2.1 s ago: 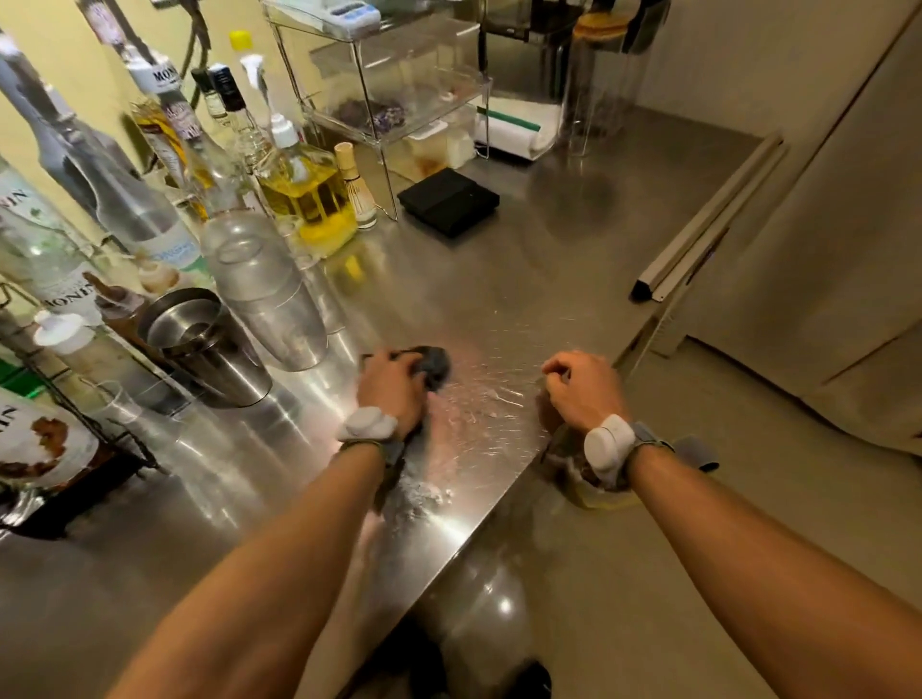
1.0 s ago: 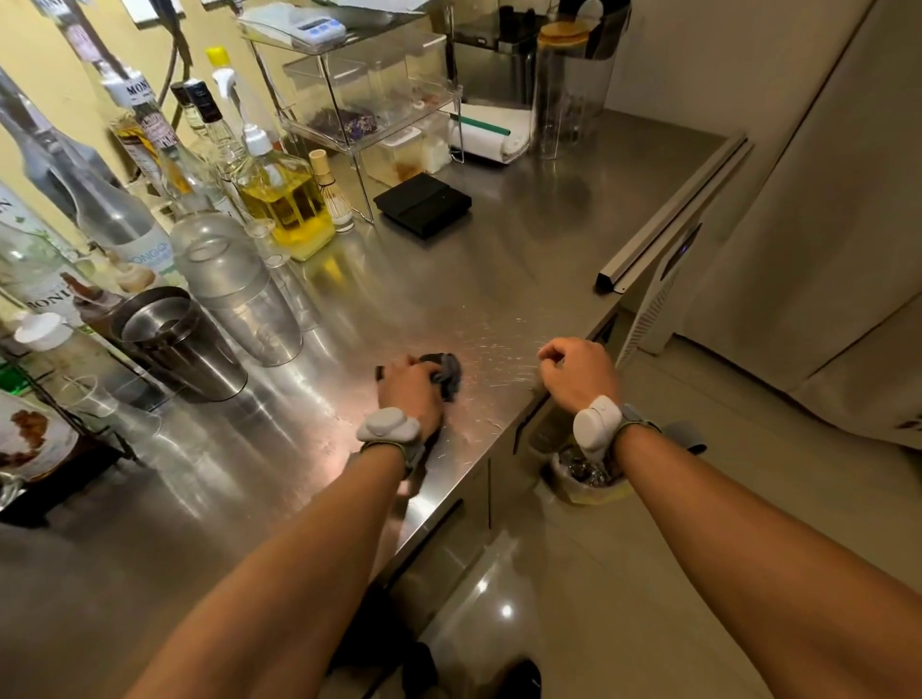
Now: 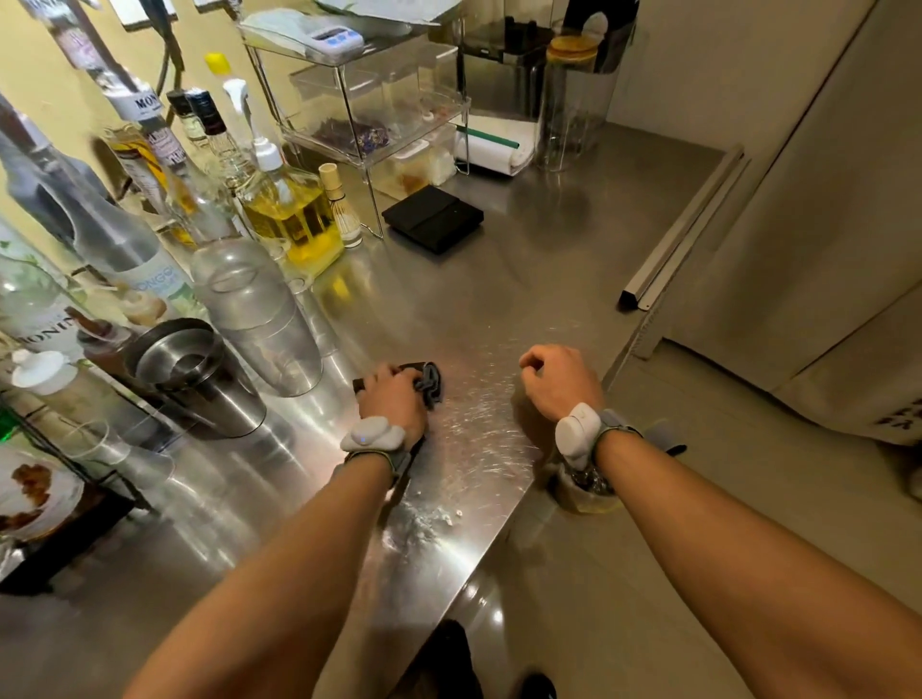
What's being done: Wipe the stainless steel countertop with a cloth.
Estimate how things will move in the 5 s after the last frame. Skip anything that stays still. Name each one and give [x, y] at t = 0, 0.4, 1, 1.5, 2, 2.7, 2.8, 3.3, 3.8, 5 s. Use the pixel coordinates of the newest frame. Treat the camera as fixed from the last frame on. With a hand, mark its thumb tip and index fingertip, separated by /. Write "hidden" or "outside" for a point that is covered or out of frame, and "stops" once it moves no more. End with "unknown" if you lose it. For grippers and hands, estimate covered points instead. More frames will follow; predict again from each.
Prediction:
black cleaning cloth: [418, 383] [442, 370] [406, 353] [378, 324] [423, 327] [454, 413] [496, 402] [453, 449] [432, 419] [347, 396]
left hand: [410, 394]/[417, 374] [448, 374]/[452, 358] [374, 347]/[378, 364] [354, 356]/[358, 372] [358, 354]/[364, 371] [381, 391]/[381, 403] [376, 404]/[376, 414] [355, 436]/[353, 443] [310, 452]/[311, 458] [243, 434]/[251, 444]
right hand: [530, 364]/[520, 367] [508, 358]/[501, 353] [408, 369]/[387, 345] [390, 335]/[364, 313] [431, 335]/[414, 314] [466, 431]/[440, 410] [515, 412]/[496, 390] [462, 459]/[446, 436] [440, 425]/[438, 400] [352, 408]/[352, 393]

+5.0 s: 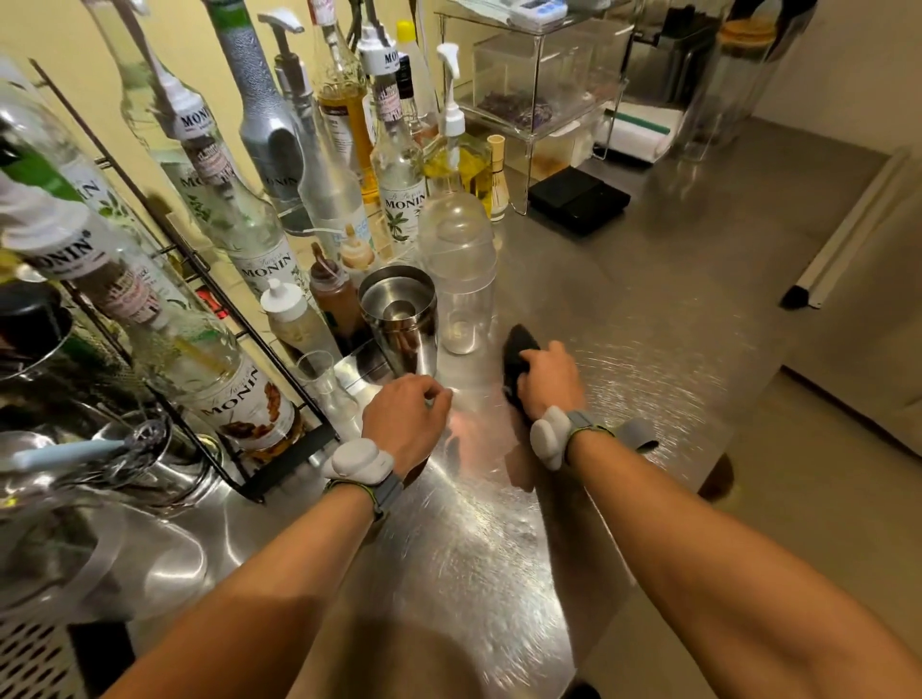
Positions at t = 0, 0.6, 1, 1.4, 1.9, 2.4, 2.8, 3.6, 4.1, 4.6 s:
black cleaning cloth: [520, 360] [564, 373] [519, 379] [430, 438] [522, 388] [501, 428] [544, 453] [586, 416] [668, 453] [548, 368]
left hand: [446, 382]/[444, 393] [476, 384]/[471, 394] [435, 389]/[435, 402] [409, 390]/[407, 400] [432, 391]/[431, 400] [498, 405]/[498, 382] [551, 448]/[554, 425] [591, 420]/[592, 401] [661, 457]/[674, 433] [548, 375]/[557, 365]
right hand: [529, 372]/[522, 358] [579, 382]/[573, 367] [516, 403]/[512, 391] [438, 444]/[422, 425] [527, 399]/[528, 390] [501, 416]/[497, 429] [629, 417]/[635, 452] [731, 432]/[741, 472] [746, 418]/[765, 458] [697, 391]/[705, 424]

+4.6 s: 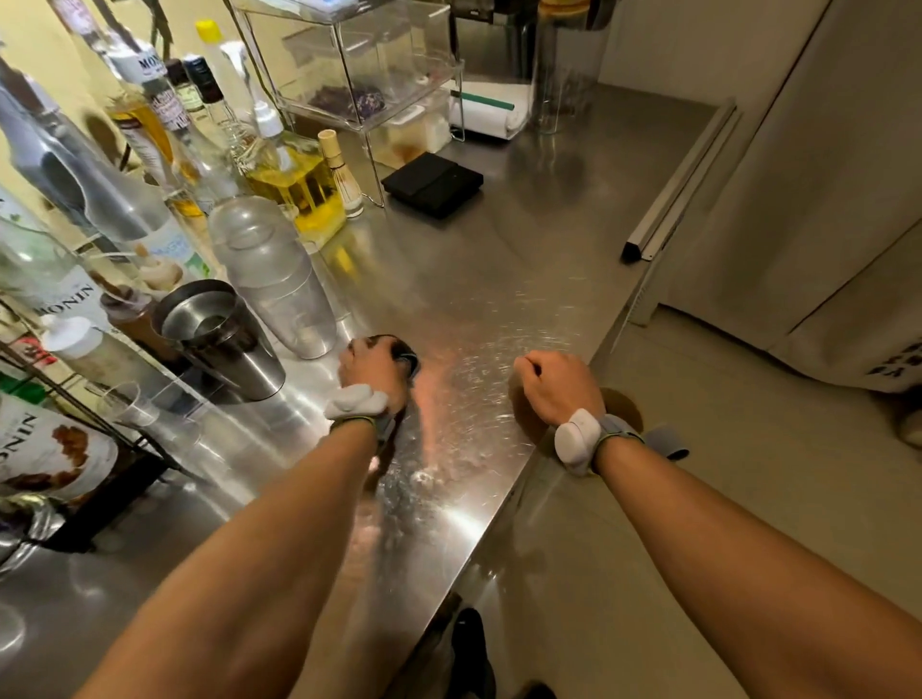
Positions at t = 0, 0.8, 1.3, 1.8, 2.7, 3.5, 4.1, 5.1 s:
black cleaning cloth: [396, 357] [451, 406] [414, 430] [341, 449] [235, 435] [295, 445] [348, 486] [201, 593]
left hand: [396, 365]/[406, 353] [448, 414]/[457, 386] [371, 422]/[375, 408] [271, 460]/[279, 463] [177, 495]/[192, 495] [187, 498]/[203, 499] [226, 520]/[237, 520] [159, 565]/[174, 566]
right hand: [522, 358]/[531, 388] [538, 384]/[550, 416] [415, 454]/[407, 414] [339, 459]/[325, 451] [236, 443]/[239, 416] [306, 449]/[311, 424] [358, 497]/[364, 468] [207, 619]/[206, 579]

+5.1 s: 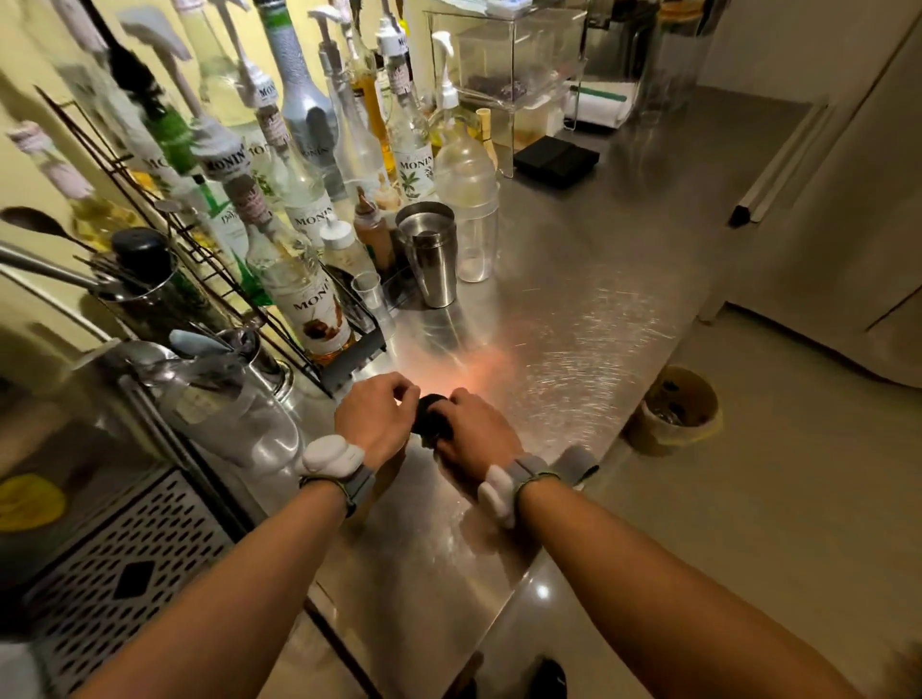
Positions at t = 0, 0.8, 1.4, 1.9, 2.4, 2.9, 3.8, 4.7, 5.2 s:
black cleaning cloth: [432, 418] [391, 394] [407, 387] [399, 432] [545, 436] [508, 479] [320, 501] [388, 483] [346, 574]
left hand: [418, 384]/[419, 393] [360, 393]/[367, 396] [336, 393]/[345, 399] [360, 410]/[367, 415] [384, 437]/[386, 441] [394, 467]/[396, 467] [294, 429]/[301, 440] [270, 455]/[280, 465] [328, 487]/[336, 484]
right hand: [439, 434]/[432, 411] [394, 413]/[385, 396] [411, 392]/[401, 383] [414, 437]/[407, 422] [549, 446]/[560, 436] [508, 491]/[521, 470] [324, 515]/[315, 498] [384, 506]/[400, 486] [362, 599]/[362, 571]

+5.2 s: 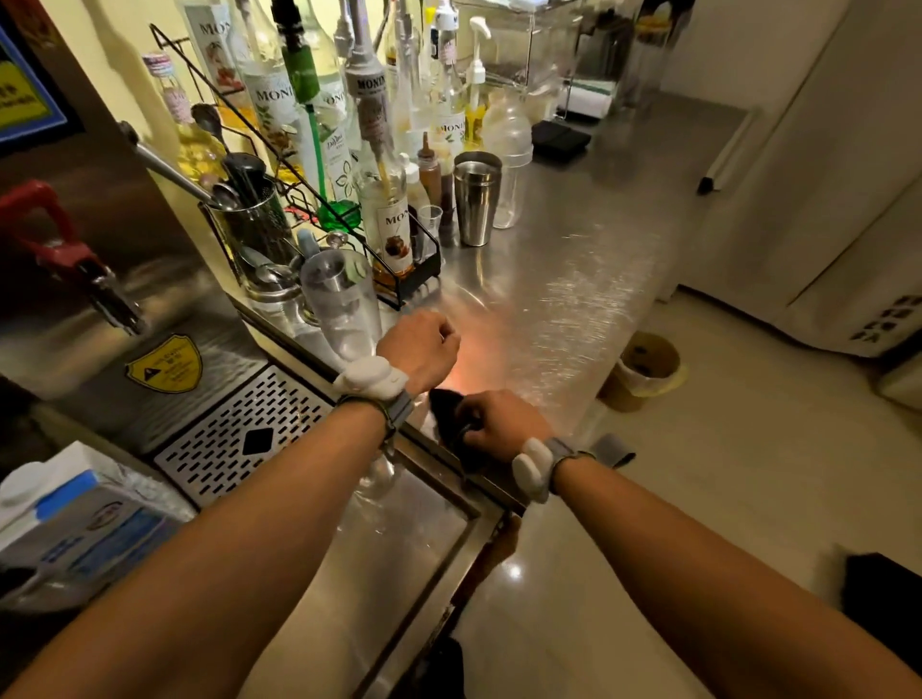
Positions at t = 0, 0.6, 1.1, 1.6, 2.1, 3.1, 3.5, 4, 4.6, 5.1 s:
black cleaning cloth: [452, 418] [505, 459] [519, 389] [557, 315] [576, 259] [567, 177] [580, 145] [602, 120] [588, 126] [602, 112]
left hand: [455, 332]/[453, 338] [492, 458]/[499, 440] [506, 380]/[507, 371] [542, 309]/[544, 305] [565, 254]/[564, 252] [557, 163]/[552, 163] [570, 125]/[569, 132] [590, 84]/[584, 91] [561, 92]/[563, 100] [575, 67]/[576, 76]
right hand: [470, 432]/[463, 418] [523, 472]/[508, 462] [532, 391]/[520, 386] [571, 314]/[557, 312] [590, 258]/[576, 259] [572, 173]/[564, 174] [578, 130]/[573, 130] [582, 75]/[586, 83] [594, 108]/[592, 106] [597, 79]/[598, 68]

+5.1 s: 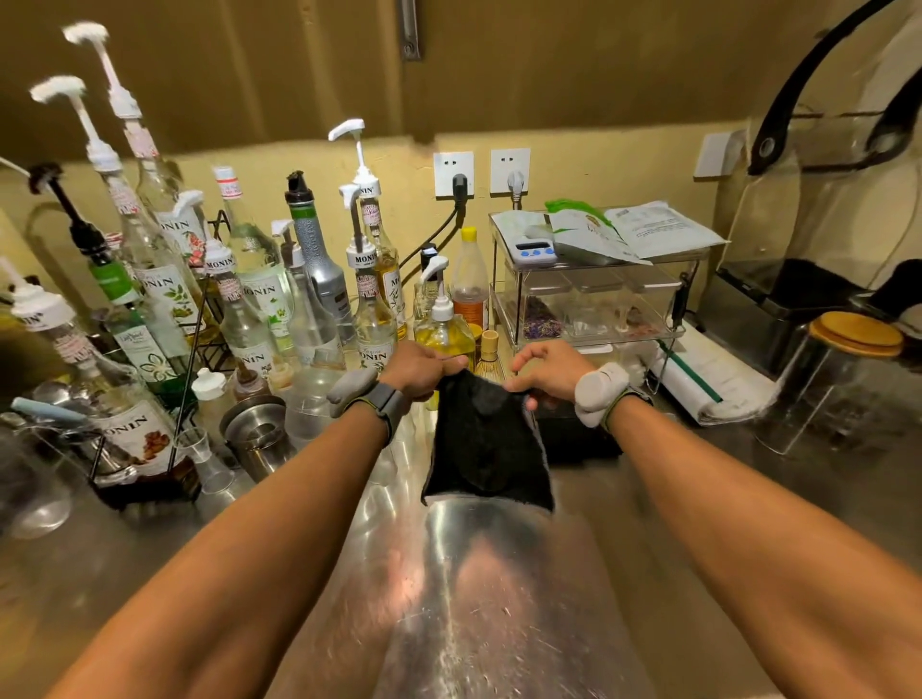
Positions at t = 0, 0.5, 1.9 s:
black cleaning cloth: [487, 441] [474, 418] [473, 456]
left hand: [466, 361]/[458, 374] [454, 375]/[484, 359] [441, 430]/[443, 427]
right hand: [509, 391]/[517, 376] [467, 348]/[473, 355] [503, 432]/[491, 421]

